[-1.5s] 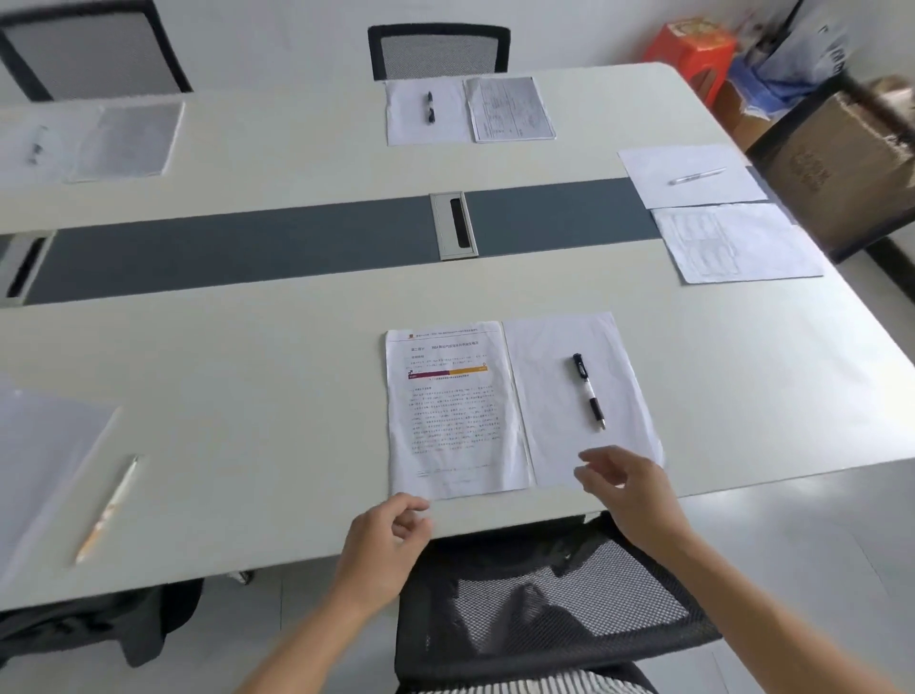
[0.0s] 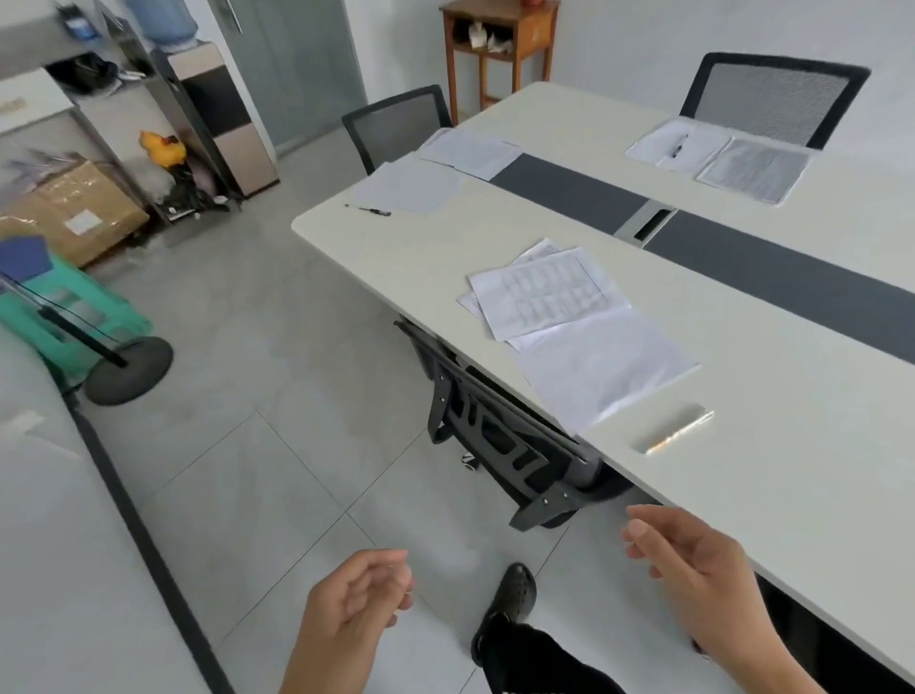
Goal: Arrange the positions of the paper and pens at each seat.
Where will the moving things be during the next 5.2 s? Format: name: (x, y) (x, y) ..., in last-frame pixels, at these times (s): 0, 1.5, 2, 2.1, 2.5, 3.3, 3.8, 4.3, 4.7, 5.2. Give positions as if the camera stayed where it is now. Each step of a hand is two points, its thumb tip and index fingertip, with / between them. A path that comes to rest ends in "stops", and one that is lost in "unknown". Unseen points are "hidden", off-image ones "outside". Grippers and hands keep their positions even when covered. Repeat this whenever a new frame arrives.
paper stack with printed table: (538, 292) (537, 273) (552, 262) (561, 242) (532, 176) (521, 242) (510, 273) (512, 293) stops
left hand: (403, 582)/(411, 565) (508, 254)/(506, 253) (534, 247)/(528, 252) (532, 227)/(524, 236) (494, 175)/(500, 161) (475, 222)/(478, 217) (467, 280)/(478, 270) (469, 305)/(491, 282) stops
right hand: (631, 533)/(622, 525) (526, 302)/(551, 293) (531, 303)/(557, 289) (550, 278)/(591, 273) (561, 197)/(564, 186) (531, 263)/(532, 263) (559, 296)/(568, 309) (555, 349)/(598, 337) (550, 351)/(593, 339) (635, 356)/(660, 362)

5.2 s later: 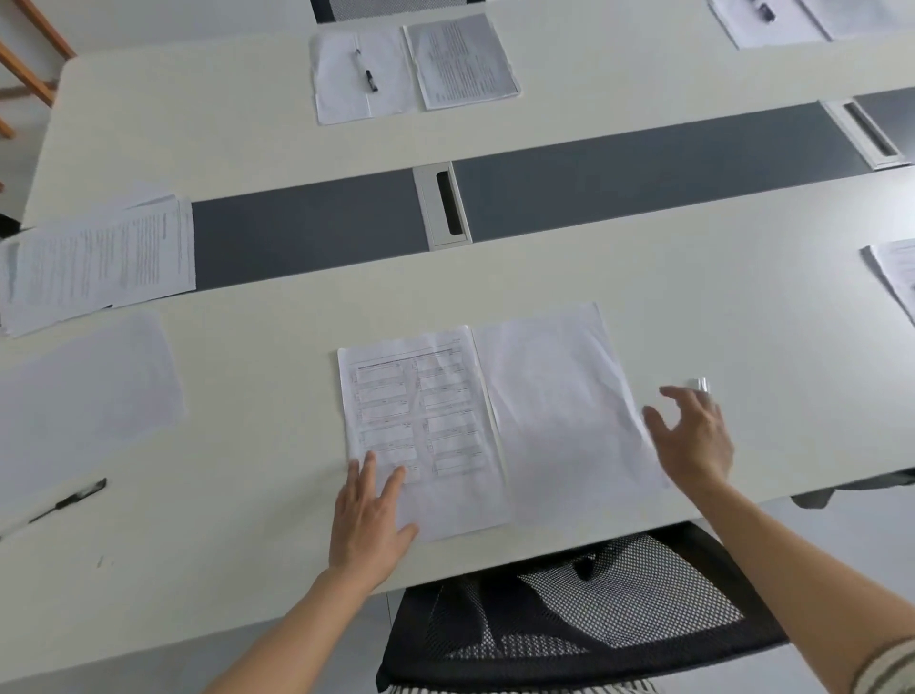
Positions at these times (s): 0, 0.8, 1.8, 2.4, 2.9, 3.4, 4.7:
white and tan pen: (703, 392) (567, 395) (568, 399) (582, 403) stops
left hand: (418, 514)/(398, 456) (416, 515)/(397, 458) (415, 512)/(396, 462) (348, 645)/(351, 623) outside outside outside
right hand: (646, 410)/(663, 390) (575, 422)/(576, 417) (573, 440)/(596, 413) (496, 573)/(490, 562) outside outside outside

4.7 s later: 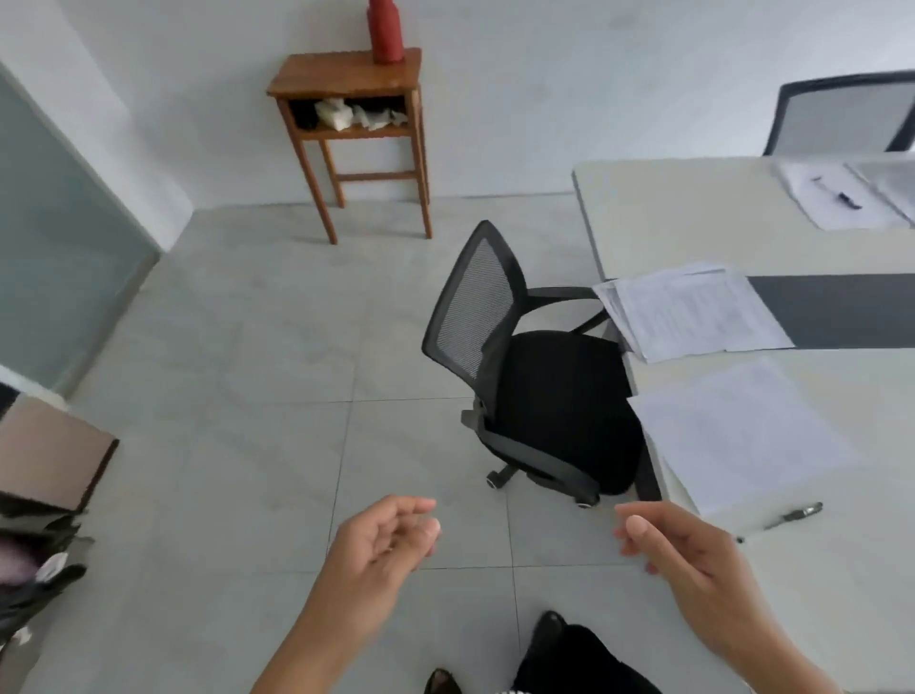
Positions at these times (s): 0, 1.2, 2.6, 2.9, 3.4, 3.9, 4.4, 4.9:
paper stack with printed text: (693, 310) (693, 313) (769, 253) (747, 280) (737, 299) (706, 312) (705, 314) (703, 302)
left hand: (437, 528)/(439, 509) (667, 272)/(653, 268) (726, 211)/(740, 195) (707, 240)/(721, 237) (660, 255)/(664, 254) (653, 284)/(655, 265) (647, 273)/(655, 266) (643, 269)/(646, 260)
right hand: (651, 527)/(619, 509) (732, 349)/(728, 349) (798, 260)/(812, 248) (765, 285)/(774, 281) (745, 304)/(749, 313) (732, 341)/(738, 352) (724, 322)/(736, 322) (713, 332)/(746, 314)

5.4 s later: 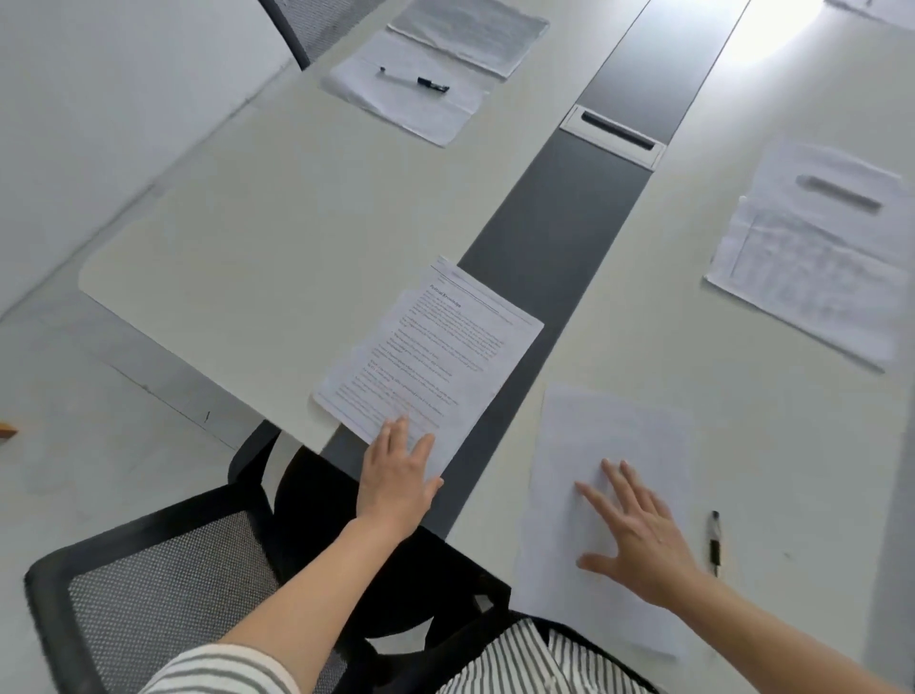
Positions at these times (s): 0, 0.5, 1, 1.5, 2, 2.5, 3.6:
blank white sheet: (603, 515) (572, 458) (568, 457) (569, 457) (569, 457) (568, 455) (554, 451)
black capped pen: (715, 555) (715, 555) (715, 555) (700, 574) (570, 471) (558, 464) (552, 447)
left hand: (442, 469)/(428, 424) (444, 472)/(430, 429) (461, 481)/(429, 432) (466, 492)/(430, 429) (466, 492)/(430, 428) (426, 462)/(405, 413) (472, 524)/(478, 483)
right hand: (574, 552)/(580, 473) (536, 486)/(557, 418) (554, 472)/(579, 419) (693, 535)/(700, 529) (569, 435)/(578, 423) (537, 498)/(568, 432) (550, 448)/(548, 467)

